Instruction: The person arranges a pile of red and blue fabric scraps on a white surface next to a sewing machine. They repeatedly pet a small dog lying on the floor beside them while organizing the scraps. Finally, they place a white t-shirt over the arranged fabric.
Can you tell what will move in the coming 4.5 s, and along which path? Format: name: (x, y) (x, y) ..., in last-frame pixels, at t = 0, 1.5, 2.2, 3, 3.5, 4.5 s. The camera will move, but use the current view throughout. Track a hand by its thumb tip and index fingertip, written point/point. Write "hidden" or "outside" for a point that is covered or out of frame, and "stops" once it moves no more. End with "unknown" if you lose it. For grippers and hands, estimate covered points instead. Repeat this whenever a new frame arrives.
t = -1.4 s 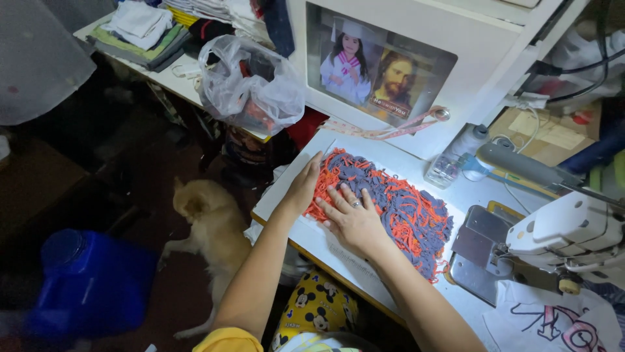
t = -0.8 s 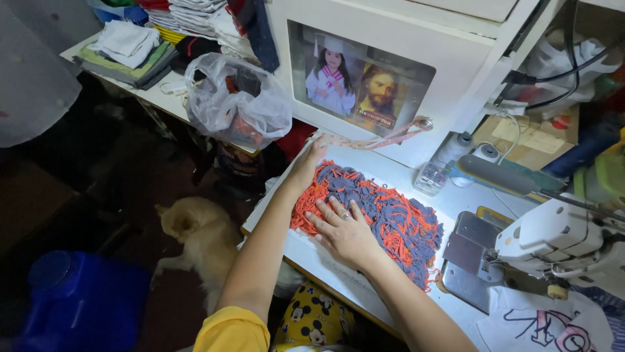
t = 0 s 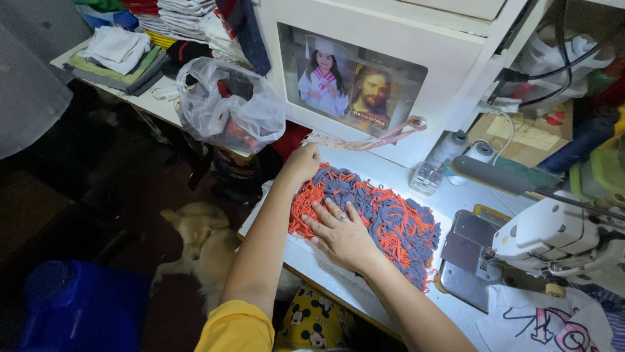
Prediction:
left hand: (318, 156)/(318, 160) (302, 165)/(306, 158) (307, 175)/(317, 168) (325, 167)/(331, 165) (346, 178)/(351, 178) (334, 241)/(336, 232)
right hand: (311, 238)/(303, 217) (309, 238)/(303, 217) (310, 237)/(304, 217) (310, 236)/(302, 216) (309, 237)/(304, 217) (354, 191)/(348, 186)

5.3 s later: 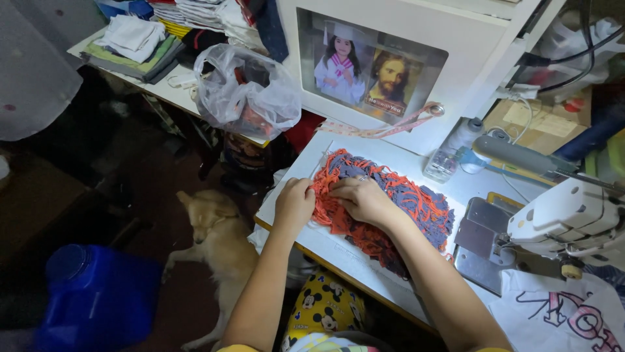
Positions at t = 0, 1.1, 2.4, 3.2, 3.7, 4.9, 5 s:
left hand: (312, 193)/(312, 186) (324, 228)/(334, 210) (360, 238)/(366, 225) (383, 212)/(389, 204) (420, 276)/(412, 265) (414, 266)/(409, 266) (421, 270)/(411, 264)
right hand: (337, 201)/(331, 195) (361, 227)/(356, 221) (424, 242)/(418, 235) (444, 239)/(437, 229) (447, 260)/(442, 251) (424, 274)/(421, 256) (426, 271)/(426, 258)

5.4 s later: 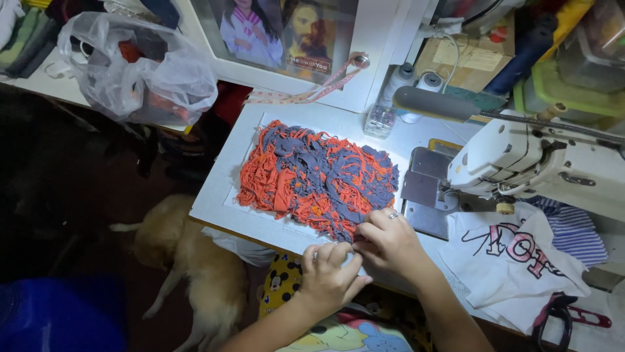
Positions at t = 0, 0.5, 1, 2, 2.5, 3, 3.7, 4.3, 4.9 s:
left hand: (371, 275)/(357, 258) (366, 279)/(358, 266) (292, 221)/(287, 213) (298, 208)/(295, 205) (299, 207)/(290, 214) (273, 186)/(274, 177) (286, 176)/(290, 170) (280, 179)/(279, 163) (282, 170)/(278, 157)
right hand: (355, 242)/(361, 235) (354, 234)/(358, 237) (303, 218)/(303, 207) (305, 203)/(296, 194) (313, 198)/(313, 190) (315, 191)/(319, 186) (302, 180)/(297, 162) (291, 202)/(303, 201) (294, 210)/(304, 206)

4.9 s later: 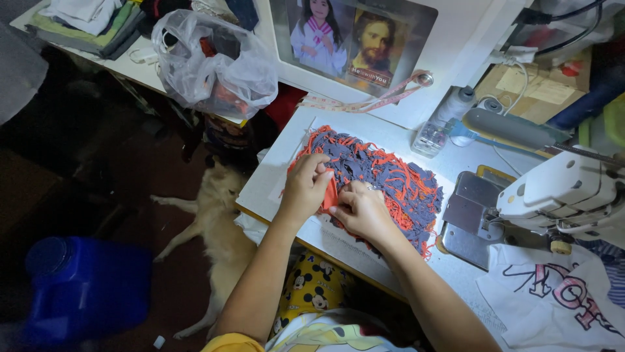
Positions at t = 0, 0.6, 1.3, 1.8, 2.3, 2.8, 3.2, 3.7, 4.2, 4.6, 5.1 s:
left hand: (330, 172)/(328, 159) (320, 168)/(324, 161) (281, 170)/(283, 158) (301, 184)/(302, 177) (296, 122)/(305, 110) (314, 117)/(319, 101) (313, 139)/(319, 131) (313, 137)/(316, 132) (306, 144)/(312, 125) (305, 145)/(311, 123) (288, 164)/(303, 148)
right hand: (334, 212)/(344, 211) (345, 208)/(340, 203) (331, 218)/(329, 185) (327, 232)/(325, 198) (323, 182)/(322, 157) (313, 173)/(317, 151) (323, 147)/(329, 138) (332, 135)/(331, 129) (313, 150)/(312, 147) (310, 156)/(306, 152) (306, 169)/(301, 159)

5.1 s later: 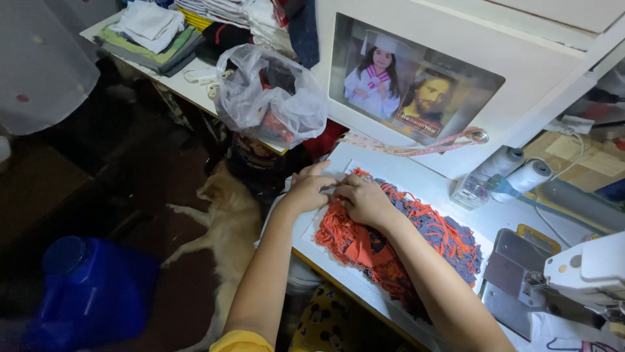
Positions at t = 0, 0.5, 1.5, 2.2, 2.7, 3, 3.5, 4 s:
pile of red and blue fabric scraps: (396, 237) (399, 235) (402, 236) (404, 235) (404, 234) (410, 239) (399, 243) (396, 243)
left hand: (324, 198)/(340, 184) (323, 216)/(327, 201) (327, 208)/(324, 209) (333, 213)/(330, 216) (312, 238)/(325, 219) (335, 224)/(340, 205) (400, 246)/(398, 211) (392, 255)/(399, 237)
right hand: (340, 204)/(336, 194) (337, 224)/(334, 218) (326, 260)/(326, 236) (339, 252)/(338, 234) (324, 263)/(326, 223) (350, 243)/(353, 213) (405, 206)/(401, 197) (404, 204)/(398, 196)

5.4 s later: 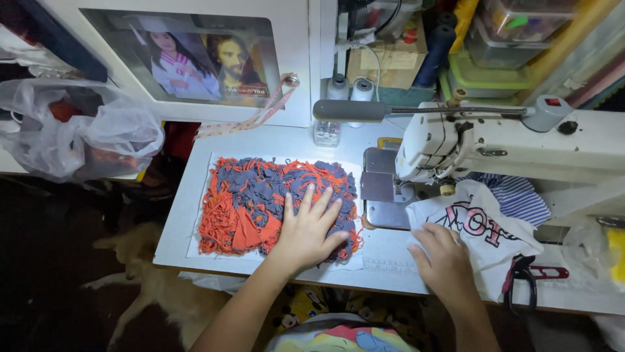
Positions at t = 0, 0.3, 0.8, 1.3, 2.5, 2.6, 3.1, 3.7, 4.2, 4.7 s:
white t-shirt with pink Dior print: (476, 232) (476, 232) (476, 232) (476, 232) (425, 260) (427, 260) (382, 252) (342, 254) (292, 265) (283, 240)
left hand: (348, 233)/(340, 200) (344, 260)/(340, 248) (323, 241)/(326, 236) (322, 245)/(319, 240) (388, 266)/(386, 235) (376, 268)/(384, 239) (349, 284)/(356, 249) (321, 242)/(352, 212) (220, 306)/(225, 250) (191, 270)/(185, 214)
right hand: (414, 247)/(414, 232) (357, 192)/(345, 179) (353, 191)/(352, 188) (344, 223)/(347, 223) (400, 268)/(392, 258) (408, 259)/(401, 241) (398, 241)/(383, 230) (346, 231)/(353, 208) (360, 259)/(353, 255) (351, 233)/(340, 229)

